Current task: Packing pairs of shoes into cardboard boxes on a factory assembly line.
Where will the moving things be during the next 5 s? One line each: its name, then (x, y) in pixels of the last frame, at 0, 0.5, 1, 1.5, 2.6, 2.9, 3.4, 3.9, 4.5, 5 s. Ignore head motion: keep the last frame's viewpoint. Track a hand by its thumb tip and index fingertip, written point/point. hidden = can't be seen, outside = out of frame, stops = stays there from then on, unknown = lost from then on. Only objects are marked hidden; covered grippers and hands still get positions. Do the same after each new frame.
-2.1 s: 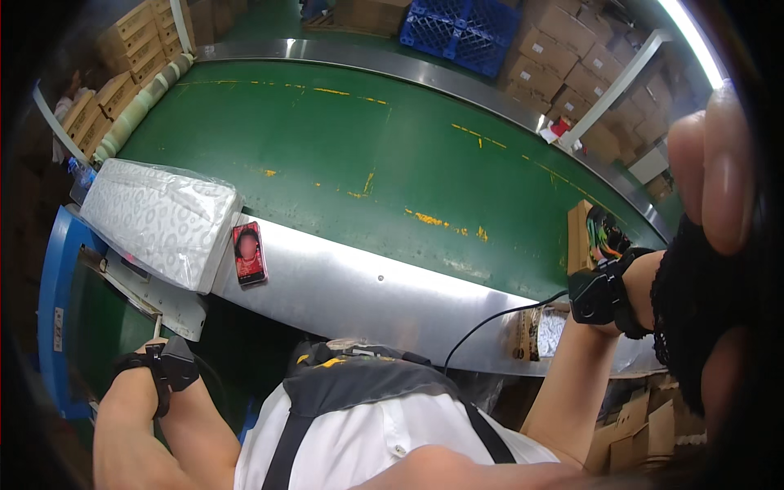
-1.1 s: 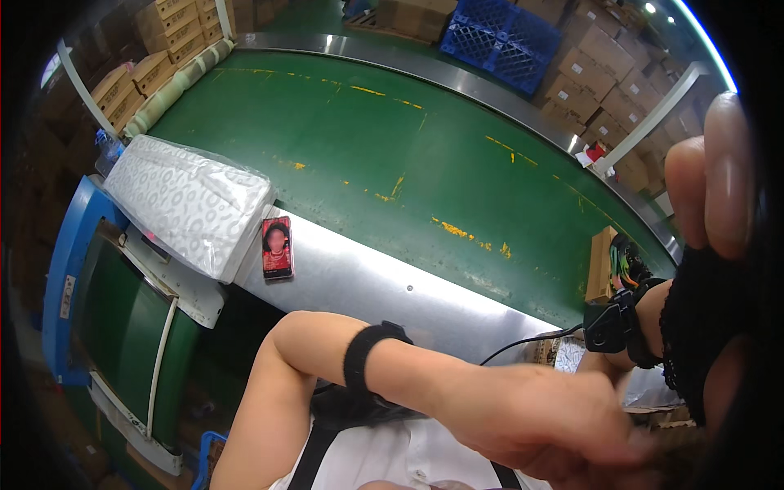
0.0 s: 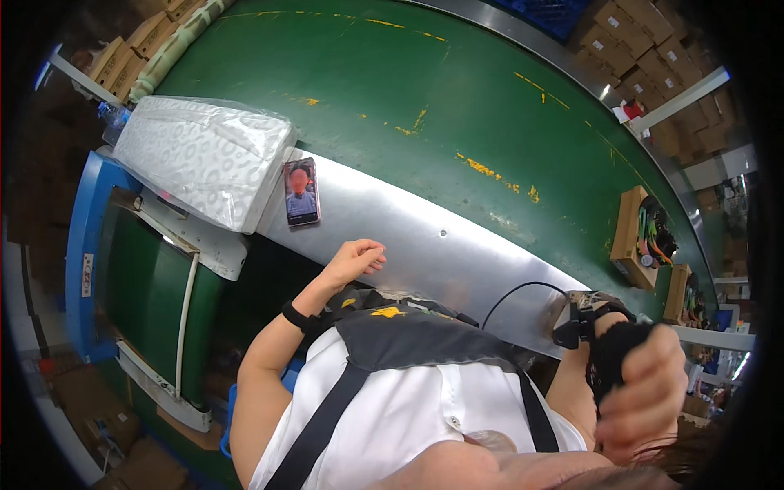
brown 361° kids shoebox: (632, 238) (632, 238) (632, 238) (630, 241) (556, 198) (511, 181) (489, 162) (489, 162) (495, 163) (480, 160)
black, green and orange sneaker: (660, 229) (660, 229) (660, 229) (660, 229) (660, 229) (660, 229) (519, 139) (416, 209) (407, 222) (407, 222)
black, green and orange sneaker: (647, 234) (647, 234) (647, 234) (647, 234) (647, 234) (647, 234) (481, 138) (399, 246) (398, 263) (398, 263)
left hand: (379, 252)/(383, 252) (374, 241)/(379, 243) (368, 235)/(370, 237) (378, 229)/(375, 232) (391, 240)/(382, 241) (386, 234)/(385, 240) (382, 226)/(383, 231) (393, 178)/(391, 175) (434, 177)/(426, 172) (413, 169)/(409, 167)
right hand: (601, 455)/(602, 456) outside/(601, 486) (602, 318)/(598, 292) (616, 253)/(612, 259) (551, 214)/(545, 222) (473, 216)/(470, 217) (499, 171)/(515, 173) (446, 257)/(448, 254) (474, 220)/(482, 190) (553, 221)/(563, 216)

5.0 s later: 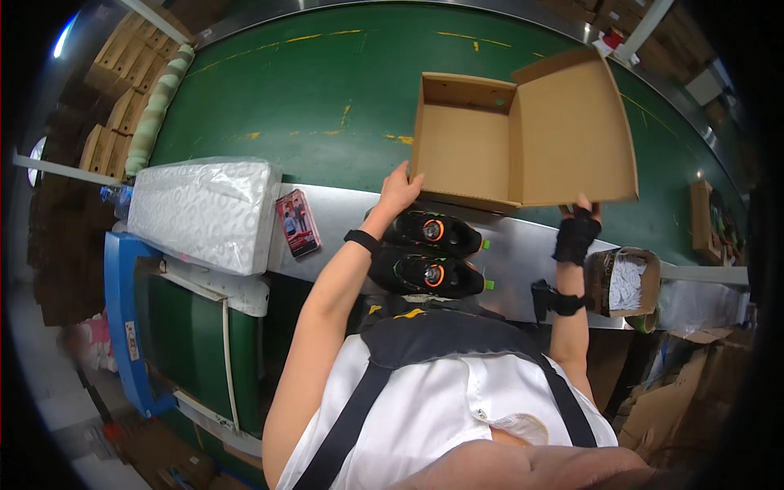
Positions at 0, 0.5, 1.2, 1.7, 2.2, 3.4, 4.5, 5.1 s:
brown 361° kids shoebox: (490, 141) (488, 146) (488, 146) (481, 141) (451, 99) stops
black, green and orange sneaker: (429, 232) (429, 232) (429, 232) (429, 232) (429, 232) (429, 232) (465, 130) (425, 171)
patterned white tissue paper sheet: (202, 213) (202, 213) (199, 208) (200, 202) (278, 142) (511, 150) (506, 113) (487, 118)
small white desiccant packet: hidden hidden hidden (578, 175) (446, 192) hidden hidden hidden
left hand: (422, 168)/(417, 166) (355, 175)/(355, 170) (251, 211)/(233, 208) (191, 207)/(194, 210) (320, 139)/(322, 125) (373, 150)/(373, 154) (356, 138)/(358, 142) (450, 150)/(449, 139)
right hand: (581, 193)/(589, 184) (633, 274)/(637, 272) (655, 268)/(658, 267) (593, 169)/(602, 161) (430, 191)/(430, 157) (641, 260)/(651, 266) (467, 150)/(477, 155) (498, 162)/(505, 138)

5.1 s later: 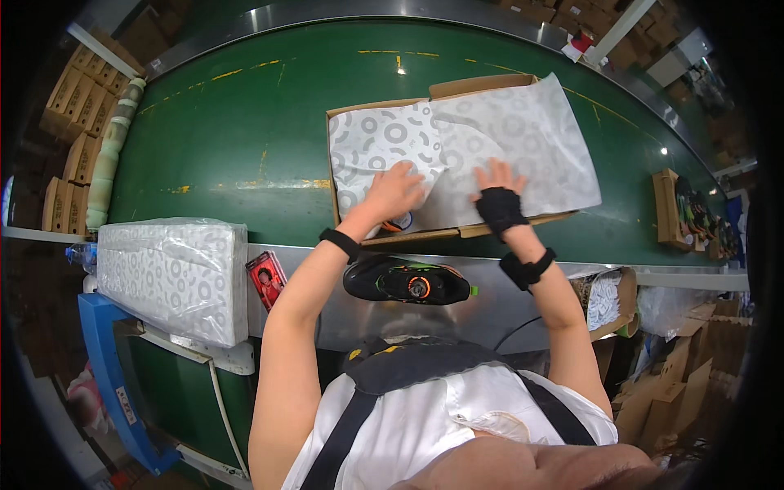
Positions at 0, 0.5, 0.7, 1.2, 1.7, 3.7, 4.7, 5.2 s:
brown 361° kids shoebox: (423, 165) (423, 165) (423, 165) (423, 165) (418, 157) (464, 303) (160, 372) (170, 406)
black, green and orange sneaker: (408, 283) (408, 283) (403, 282) (381, 187) (391, 165) hidden hidden hidden
left hand: (421, 196)/(418, 181) (423, 257)/(413, 224) (397, 300)/(395, 253) (373, 192)/(383, 186) (367, 178)/(374, 185) (430, 306)/(426, 282) (179, 426)/(189, 395) (189, 320)/(193, 312)
right hand: (472, 201)/(477, 174) (488, 270)/(488, 263) (452, 264)/(449, 261) (451, 256)/(445, 255) (460, 218)/(463, 212) (428, 205)/(429, 178) (524, 253)/(531, 244) (546, 261)/(537, 244)

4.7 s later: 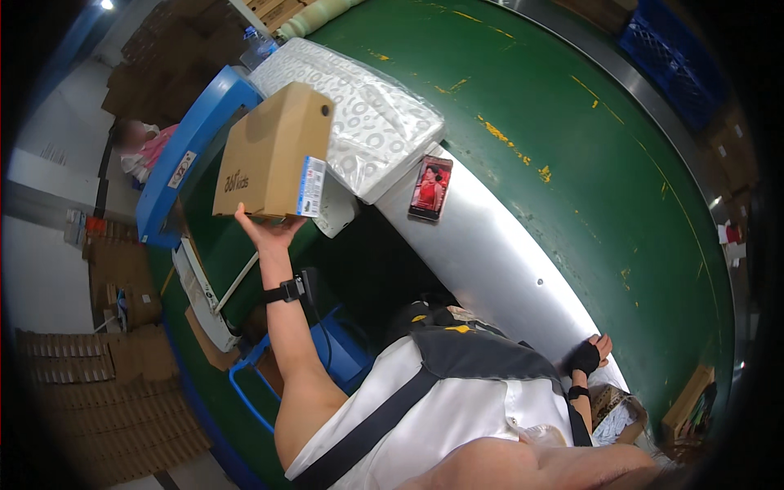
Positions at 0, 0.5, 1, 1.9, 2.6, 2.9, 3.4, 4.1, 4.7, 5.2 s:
brown 361° kids shoebox: (276, 153) (244, 187) hidden hidden hidden hidden hidden hidden hidden hidden
left hand: (240, 204)/(270, 196) (343, 144)/(345, 145) (513, 246)/(510, 213) (508, 224)/(503, 196) (511, 242)/(510, 206) (512, 255)/(509, 209) (513, 260)/(512, 214) unknown
right hand: (596, 336)/(604, 334) (600, 358)/(606, 341) (575, 329)/(585, 329) (574, 305)/(583, 296) (571, 300)/(583, 299) (576, 305)/(584, 308) (578, 308)/(581, 310) (576, 306)/(586, 304) (574, 311)/(586, 307) (576, 318)/(588, 315)

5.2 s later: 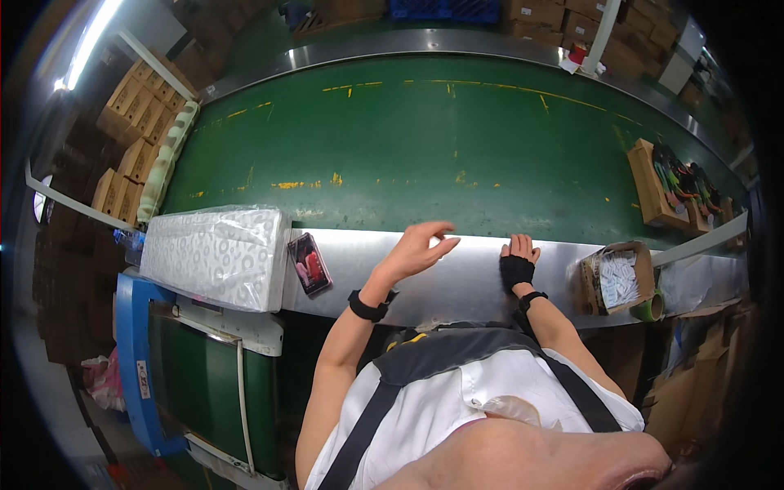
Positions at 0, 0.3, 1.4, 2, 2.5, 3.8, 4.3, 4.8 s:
left hand: (457, 241)/(450, 234) (480, 363)/(460, 340) (522, 357)/(558, 383) (580, 411)/(613, 424) (539, 443)/(558, 458) (463, 428)/(461, 390) (593, 360)/(537, 372) (602, 425)/(569, 404)

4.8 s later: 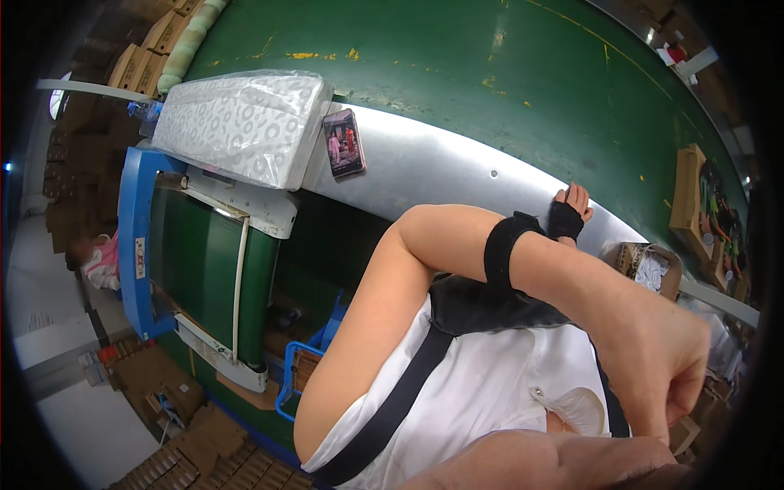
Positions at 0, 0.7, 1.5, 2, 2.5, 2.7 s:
left hand: (640, 461)/(619, 422) (611, 326)/(600, 305) (457, 160)/(438, 135) unknown

